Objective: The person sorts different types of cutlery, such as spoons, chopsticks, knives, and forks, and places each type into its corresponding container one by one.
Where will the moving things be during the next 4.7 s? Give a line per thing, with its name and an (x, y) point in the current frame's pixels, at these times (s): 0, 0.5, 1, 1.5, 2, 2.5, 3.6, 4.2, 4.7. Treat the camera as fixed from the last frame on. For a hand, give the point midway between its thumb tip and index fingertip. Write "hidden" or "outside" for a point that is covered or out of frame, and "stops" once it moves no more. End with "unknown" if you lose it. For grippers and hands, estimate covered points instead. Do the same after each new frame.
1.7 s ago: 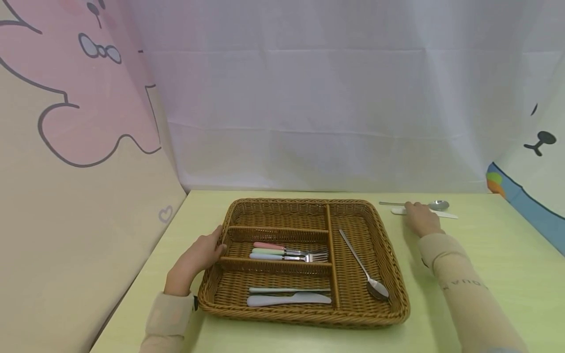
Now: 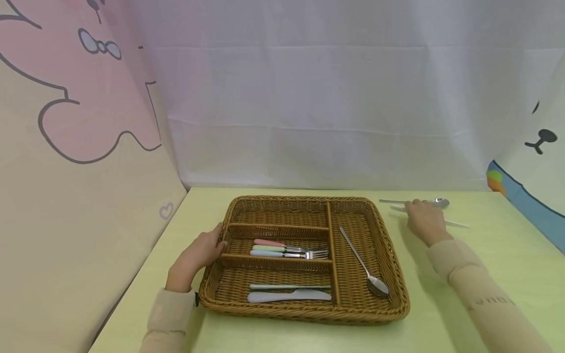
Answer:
white plastic knife: (430, 217) (422, 218) (397, 219) (366, 228) (337, 241) (309, 257) (291, 283) (289, 290) (291, 289)
right hand: (411, 213) (401, 213) (376, 216) (348, 226) (321, 242) (292, 259) (279, 291) (284, 287) (293, 263)

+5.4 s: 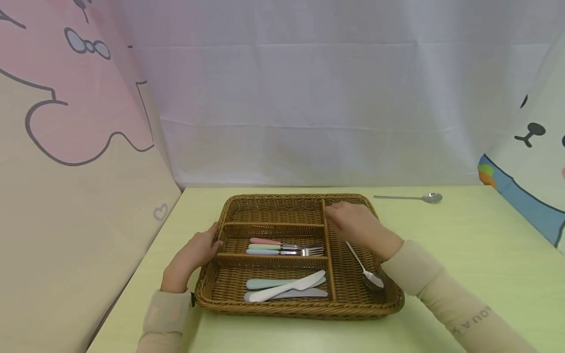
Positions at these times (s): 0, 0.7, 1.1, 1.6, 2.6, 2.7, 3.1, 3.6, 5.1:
long metal spoon: (410, 197) (410, 197) (410, 197) (410, 197) (409, 198) (408, 198) (409, 201) (411, 203) (416, 215)
right hand: (331, 221) (373, 203) (385, 205) (391, 206) (392, 200) (391, 200) (393, 202) (395, 206) (395, 207)

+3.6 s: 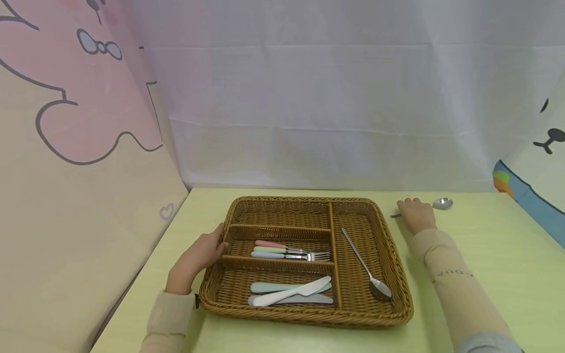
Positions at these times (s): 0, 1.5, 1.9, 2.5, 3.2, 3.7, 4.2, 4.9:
long metal spoon: (422, 209) (427, 222) (423, 219) (413, 213) (375, 215) (362, 229) (359, 233) (362, 251)
right hand: (404, 211) (405, 213) (405, 214) (396, 209) (360, 211) (347, 221) stops

